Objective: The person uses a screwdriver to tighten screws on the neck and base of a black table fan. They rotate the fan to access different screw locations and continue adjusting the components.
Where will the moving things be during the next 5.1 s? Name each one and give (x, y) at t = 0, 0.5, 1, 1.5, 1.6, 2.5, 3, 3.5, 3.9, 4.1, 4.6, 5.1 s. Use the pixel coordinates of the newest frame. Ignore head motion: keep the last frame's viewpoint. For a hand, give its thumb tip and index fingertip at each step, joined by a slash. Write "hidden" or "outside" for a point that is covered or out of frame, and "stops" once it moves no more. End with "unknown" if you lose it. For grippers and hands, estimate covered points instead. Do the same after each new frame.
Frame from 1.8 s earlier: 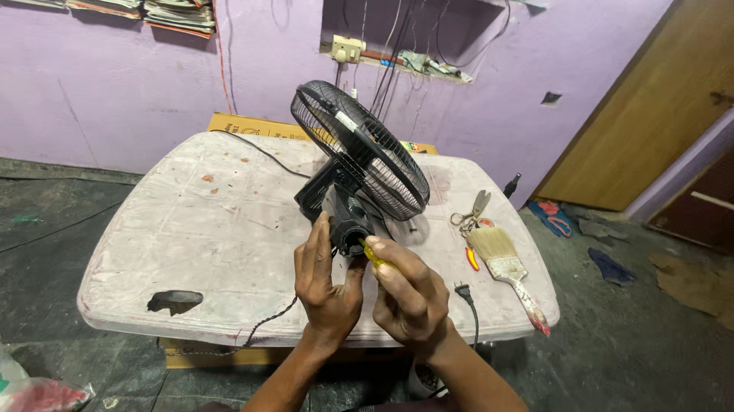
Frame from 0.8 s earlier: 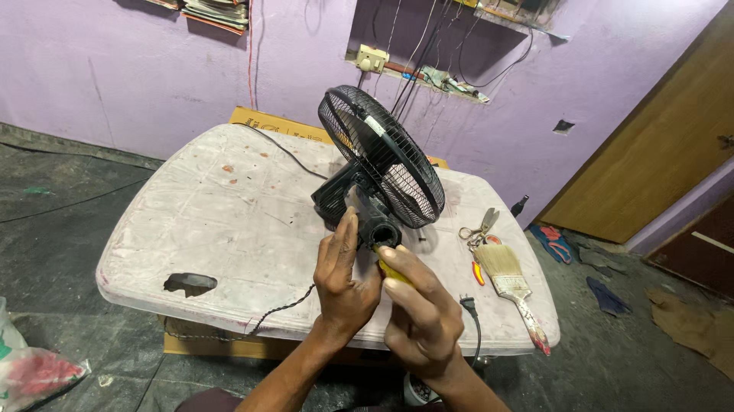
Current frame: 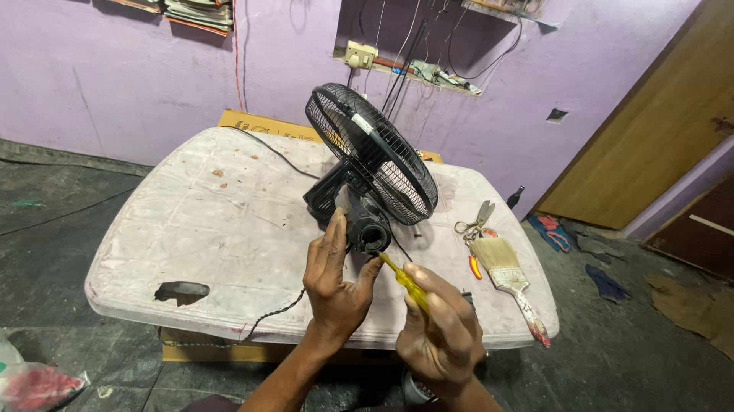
yellow screwdriver: (411, 286) (416, 282) (402, 274) (403, 280) (411, 295) (389, 273) (377, 267) (373, 287) (420, 295) (406, 289) (447, 267) (427, 290)
left hand: (380, 256)/(341, 214) (382, 259)/(341, 214) (381, 259)/(344, 215) (379, 259)/(344, 216) (382, 259)/(341, 217) (377, 256)/(341, 215) (369, 258)/(341, 216) (374, 259)/(341, 218) (372, 254)/(335, 212) (366, 248)/(337, 210) (362, 239)/(345, 205) (361, 242)/(347, 206)
right hand: (409, 295)/(436, 295) (413, 294)/(444, 289) (411, 293)/(424, 284) (406, 297)/(427, 293) (415, 308)/(446, 306) (400, 290)/(410, 284) (380, 289)/(379, 273) (383, 297)/(387, 284) (426, 316)/(459, 306) (406, 311)/(433, 303) (477, 269)/(480, 259) (448, 299)/(458, 295)

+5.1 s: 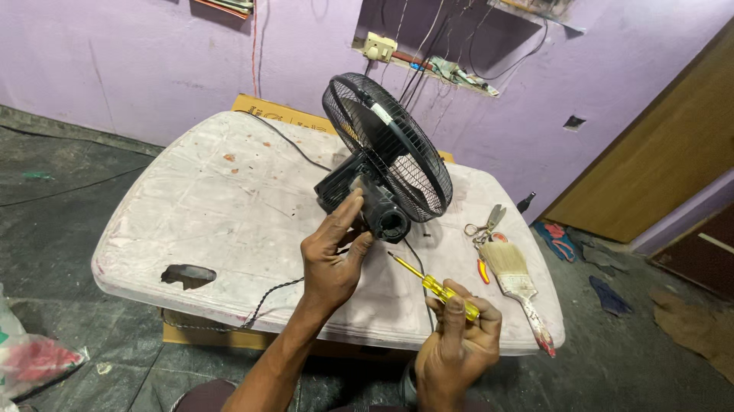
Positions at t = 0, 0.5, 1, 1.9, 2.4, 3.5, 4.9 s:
black table fan: (376, 166) (402, 165) (419, 164) (417, 158) (407, 155) (403, 155) (422, 169)
yellow screwdriver: (437, 288) (390, 289) (385, 295) (385, 279) (382, 279) (388, 283) (421, 300)
left hand: (375, 234)/(364, 197) (385, 240)/(381, 198) (393, 240)/(413, 215) (383, 238)/(392, 196) (385, 242)/(398, 201) (386, 242)/(397, 200) (403, 289)/(364, 214)
right hand: (458, 299)/(468, 296) (389, 306)/(392, 301) (398, 303)/(382, 289) (402, 272)/(380, 272) (395, 272)/(384, 270) (406, 278)/(384, 278) (434, 300)/(412, 287)

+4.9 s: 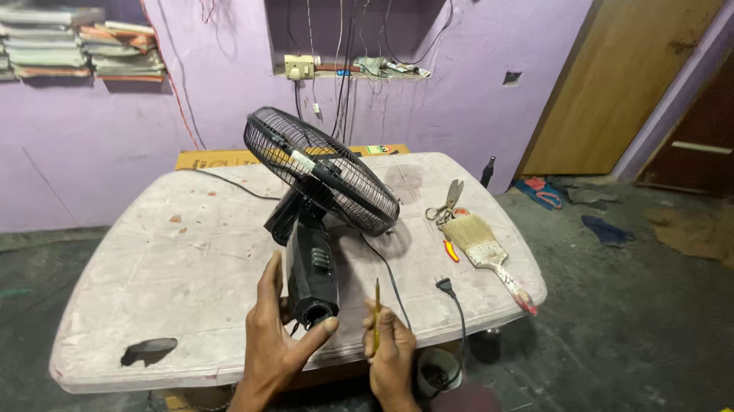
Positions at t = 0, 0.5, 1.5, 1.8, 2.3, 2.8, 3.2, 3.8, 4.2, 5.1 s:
black table fan: (314, 195) (311, 220) stops
yellow screwdriver: (377, 315) (367, 311) (360, 308) (340, 307) (359, 305) (337, 365) (369, 358) (362, 318) (351, 317) (352, 326)
left hand: (330, 319)/(275, 257) (328, 410)/(293, 344) (338, 398)/(291, 335) (337, 396)/(291, 334) (336, 394)/(291, 334) (334, 398)/(292, 333) (340, 393)/(293, 332) (333, 373)/(279, 337) (345, 396)/(284, 334) (340, 395)/(285, 339)
right hand: (388, 311)/(367, 304) (359, 312)/(367, 308) (360, 312)/(378, 288) (340, 310)/(353, 287) (355, 313)/(361, 288) (335, 372)/(321, 344) (362, 328)/(350, 337) (358, 317)/(380, 292) (347, 316)/(359, 294) (346, 326)/(353, 302)

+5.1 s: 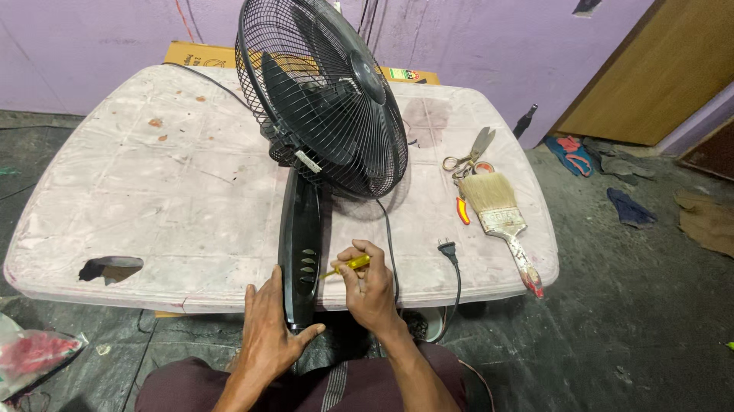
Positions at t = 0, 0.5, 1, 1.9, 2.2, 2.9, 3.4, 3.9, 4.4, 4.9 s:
yellow screwdriver: (349, 265) (346, 268) (349, 266) (350, 268) (345, 287) (330, 274) (335, 279) (346, 237) (331, 215) (323, 216)
left hand: (323, 329)/(273, 264) (324, 328)/(273, 262) (322, 328)/(271, 263) (323, 329)/(273, 263) (323, 332)/(273, 264) (322, 325)/(273, 266) (325, 326)/(272, 266) (304, 291)/(276, 251) (304, 282)/(285, 246) (304, 283)/(277, 246)
right hand: (342, 264)/(354, 240) (345, 270)/(352, 255) (350, 266)/(357, 253) (350, 269)/(360, 259) (339, 289)/(349, 278) (316, 273)/(338, 268) (331, 266)/(338, 267) (344, 236)/(350, 235) (329, 215)/(335, 206) (320, 218)/(321, 206)

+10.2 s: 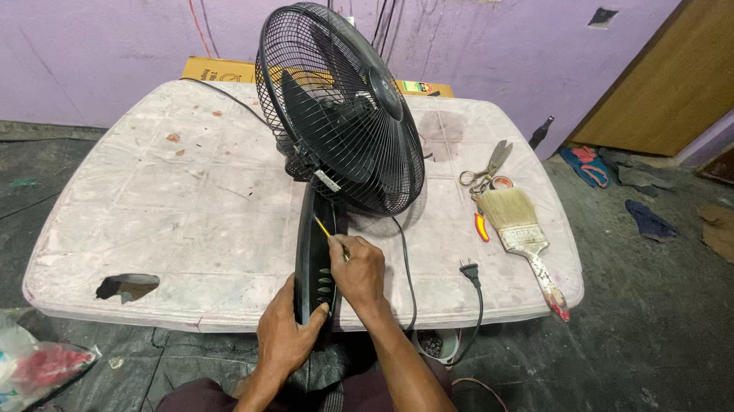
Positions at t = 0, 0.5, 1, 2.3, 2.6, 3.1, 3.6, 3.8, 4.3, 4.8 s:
black table fan: (333, 145) (333, 147) (329, 147) (285, 152) (288, 151) (289, 152) (288, 149) (295, 150) stops
yellow screwdriver: (334, 240) (357, 261) (393, 286) (400, 274) (414, 271) (409, 283) (352, 205) (357, 186) (361, 174) (356, 175)
left hand: (324, 309)/(298, 275) (327, 299)/(301, 272) (334, 303)/(289, 274) (181, 268)/(114, 247) (188, 271)/(103, 261) (300, 251)/(236, 221) (307, 231)/(294, 214) (311, 234)/(295, 215) stops
right hand: (334, 240)/(335, 236) (359, 264)/(359, 262) (385, 291)/(388, 288) (396, 275)/(406, 269) (408, 269)/(418, 262) (401, 278)/(413, 274) (351, 211)/(371, 182) (358, 189)/(377, 167) (363, 181)/(373, 168) (361, 175)/(364, 165)

